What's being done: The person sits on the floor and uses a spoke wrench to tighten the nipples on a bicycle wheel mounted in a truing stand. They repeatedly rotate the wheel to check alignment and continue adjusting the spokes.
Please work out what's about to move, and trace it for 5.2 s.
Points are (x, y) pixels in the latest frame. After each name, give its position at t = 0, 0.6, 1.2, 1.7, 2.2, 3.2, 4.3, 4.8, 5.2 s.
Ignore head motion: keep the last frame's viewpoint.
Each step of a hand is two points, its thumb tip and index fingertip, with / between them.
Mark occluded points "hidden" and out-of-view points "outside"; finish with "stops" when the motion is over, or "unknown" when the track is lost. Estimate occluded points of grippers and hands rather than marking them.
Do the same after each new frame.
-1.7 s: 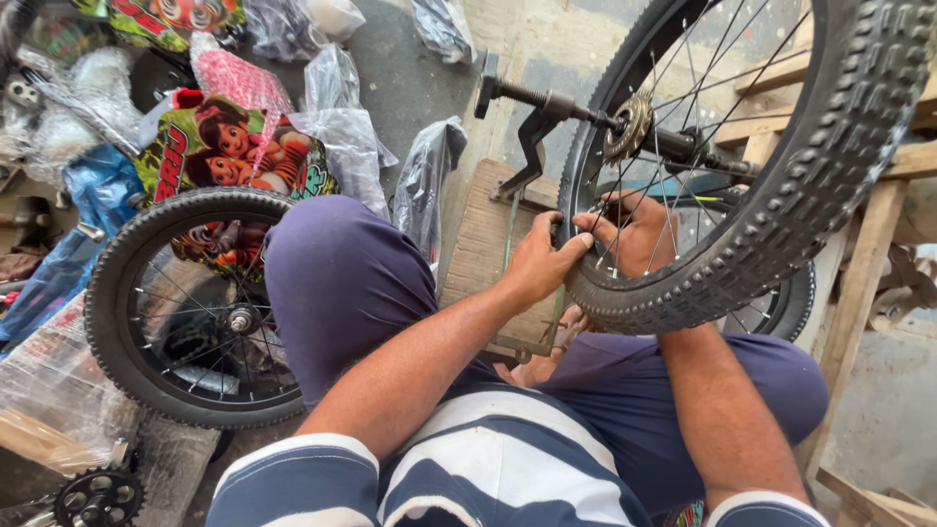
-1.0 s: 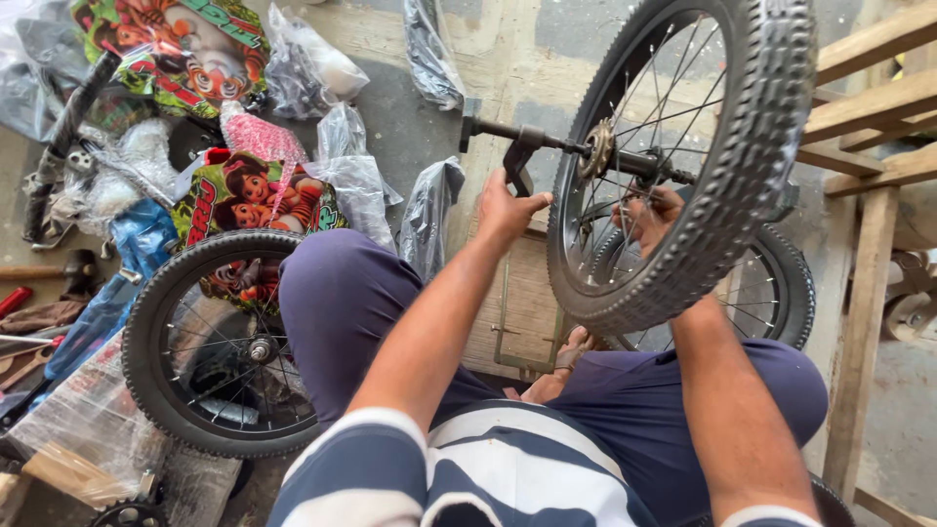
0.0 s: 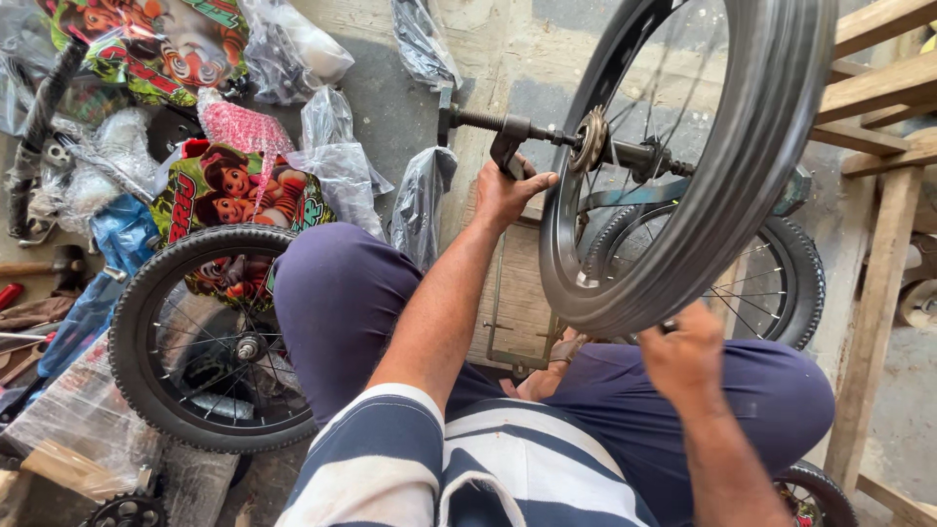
right hand: (640, 310)/(643, 301) (570, 325)/(594, 301) (567, 324)/(573, 311) (771, 291)/(753, 257) (563, 316)/(566, 306) (554, 332)/(565, 314) (555, 325)/(562, 311) (547, 331)/(567, 314) (549, 331)/(574, 305)

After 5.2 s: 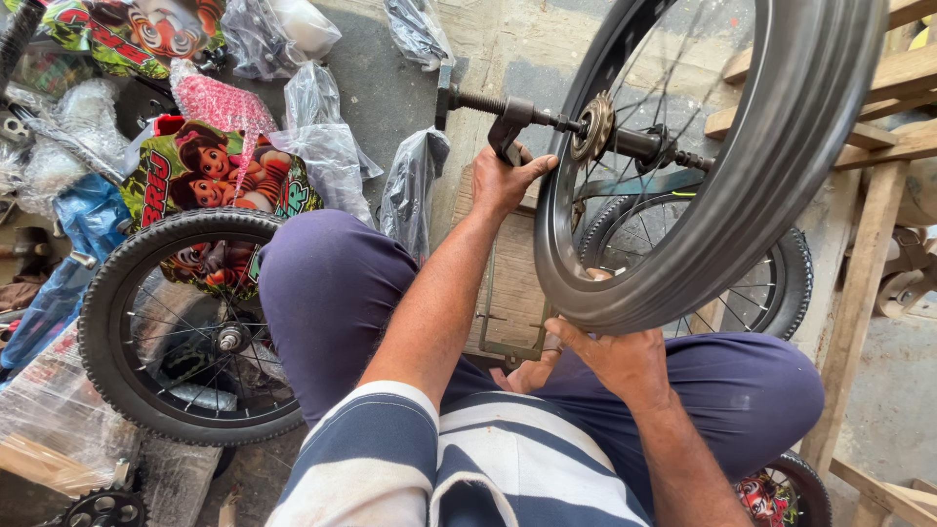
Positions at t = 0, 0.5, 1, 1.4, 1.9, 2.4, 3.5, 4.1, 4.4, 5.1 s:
black bicycle wheel with knobby tire and sprocket: (685, 146) (686, 145) (692, 145) (692, 143) (690, 145) (691, 144) (692, 138) (702, 137) (697, 138) (693, 142)
small round metal spoke wrench: hidden hidden (610, 232) (586, 224) (588, 227) (593, 226) (621, 207) (616, 217) (612, 219) (578, 226)
left hand: (555, 161)/(527, 172) (551, 157)/(521, 155) (563, 238)/(547, 246) (559, 224)/(545, 237) (559, 224)/(544, 233) (560, 224)/(543, 232) (558, 220)/(542, 229) (558, 216)/(545, 218) stops
right hand: (548, 327)/(573, 300) (562, 329)/(569, 310) (607, 223)/(612, 213) (592, 219)/(591, 205) (567, 240)/(588, 211) (602, 211)/(603, 207) (621, 201)/(619, 191) (612, 209)/(614, 200) (609, 209)/(611, 200) (583, 211)/(593, 209)

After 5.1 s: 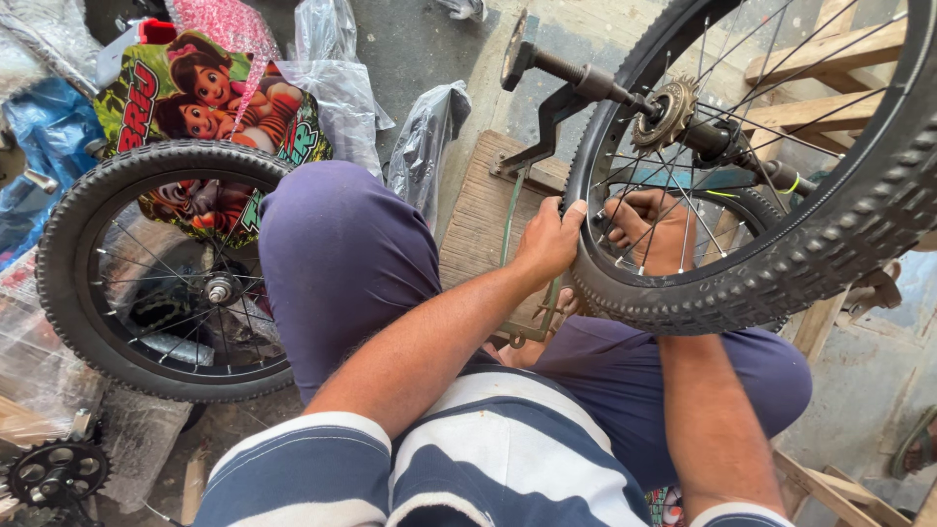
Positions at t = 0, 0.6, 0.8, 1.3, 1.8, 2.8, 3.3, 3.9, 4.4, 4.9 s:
black bicycle wheel with knobby tire and sprocket: (741, 146) (744, 149) (742, 149) (740, 147) (742, 148) (750, 149) (757, 155) (761, 162) stops
small round metal spoke wrench: (602, 218) (608, 207) (617, 203) (606, 205) (615, 209) hidden hidden (662, 254) (679, 260) (659, 235)
left hand: (578, 204)/(562, 203) (579, 205)/(565, 204) (580, 203)/(562, 200) (579, 204)/(562, 200) (579, 204)/(563, 204) (628, 196)/(636, 187) (628, 241)/(638, 215) (663, 256)/(680, 253) (673, 258)/(709, 248) (640, 261)/(625, 223)
right hand: (612, 203)/(620, 202) (615, 213)/(617, 191) (619, 213)/(626, 187) (611, 211)/(615, 192) (599, 216)/(623, 207) (626, 210)/(630, 198) (625, 265)/(632, 226) (664, 324)/(692, 299) (698, 325)/(723, 309) (679, 276)/(668, 245)

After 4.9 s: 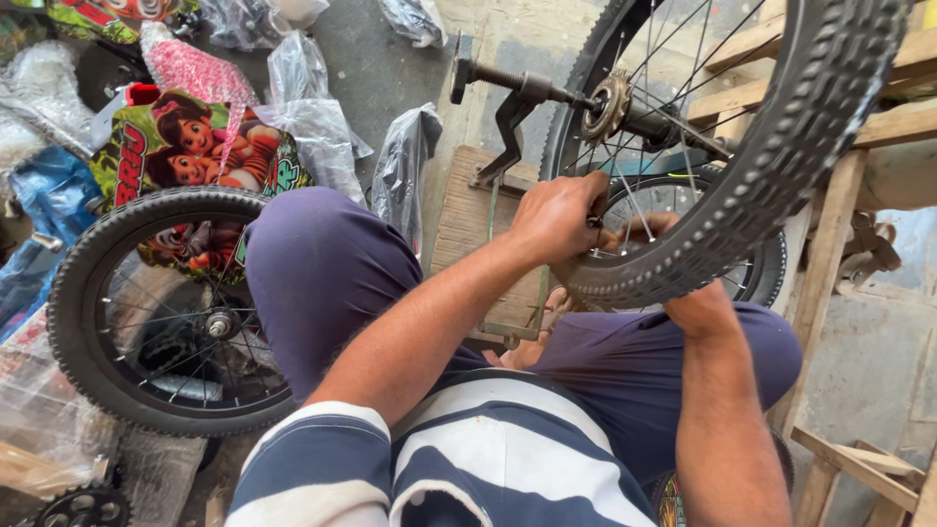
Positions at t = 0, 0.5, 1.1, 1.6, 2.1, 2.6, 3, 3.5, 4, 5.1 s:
small round metal spoke wrench: (621, 214) (612, 201) (591, 194) hidden hidden hidden hidden (618, 209) (724, 295) hidden
left hand: (610, 243)/(591, 208) (600, 188)/(591, 154) (600, 194)/(590, 175) (597, 191)/(587, 164) (597, 189)/(588, 164) (595, 188)/(587, 156) (600, 187)/(586, 157) (540, 161)/(510, 125) (548, 153)/(518, 152) (552, 153)/(522, 158)
right hand: (643, 250)/(631, 223) (609, 199)/(612, 179) (578, 219)/(582, 202) (586, 206)/(586, 198) (580, 207)/(581, 188) (580, 206)/(593, 196) (581, 206)/(586, 183) (629, 196)/(623, 189) (657, 287)/(688, 246) (599, 306)/(620, 282)

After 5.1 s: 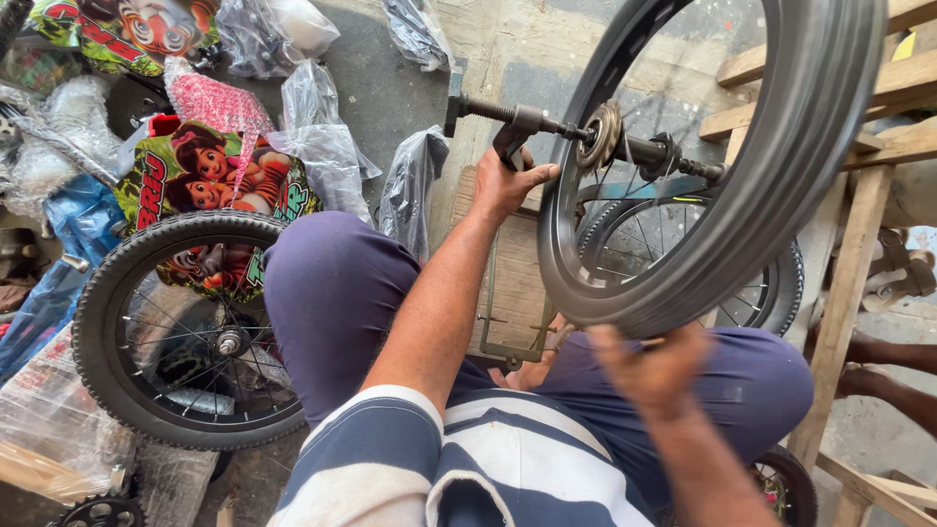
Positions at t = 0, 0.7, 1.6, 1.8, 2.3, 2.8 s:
left hand: (557, 172)/(528, 177) (556, 172)/(526, 172) (557, 173)/(527, 175) (556, 171)/(528, 172) (559, 172)/(529, 174) (558, 170)/(537, 144)
right hand: (598, 324)/(619, 301) (723, 272)/(726, 259) (566, 315)/(571, 302) (566, 316)/(570, 303) (630, 302)/(629, 289) (560, 321)/(578, 304)

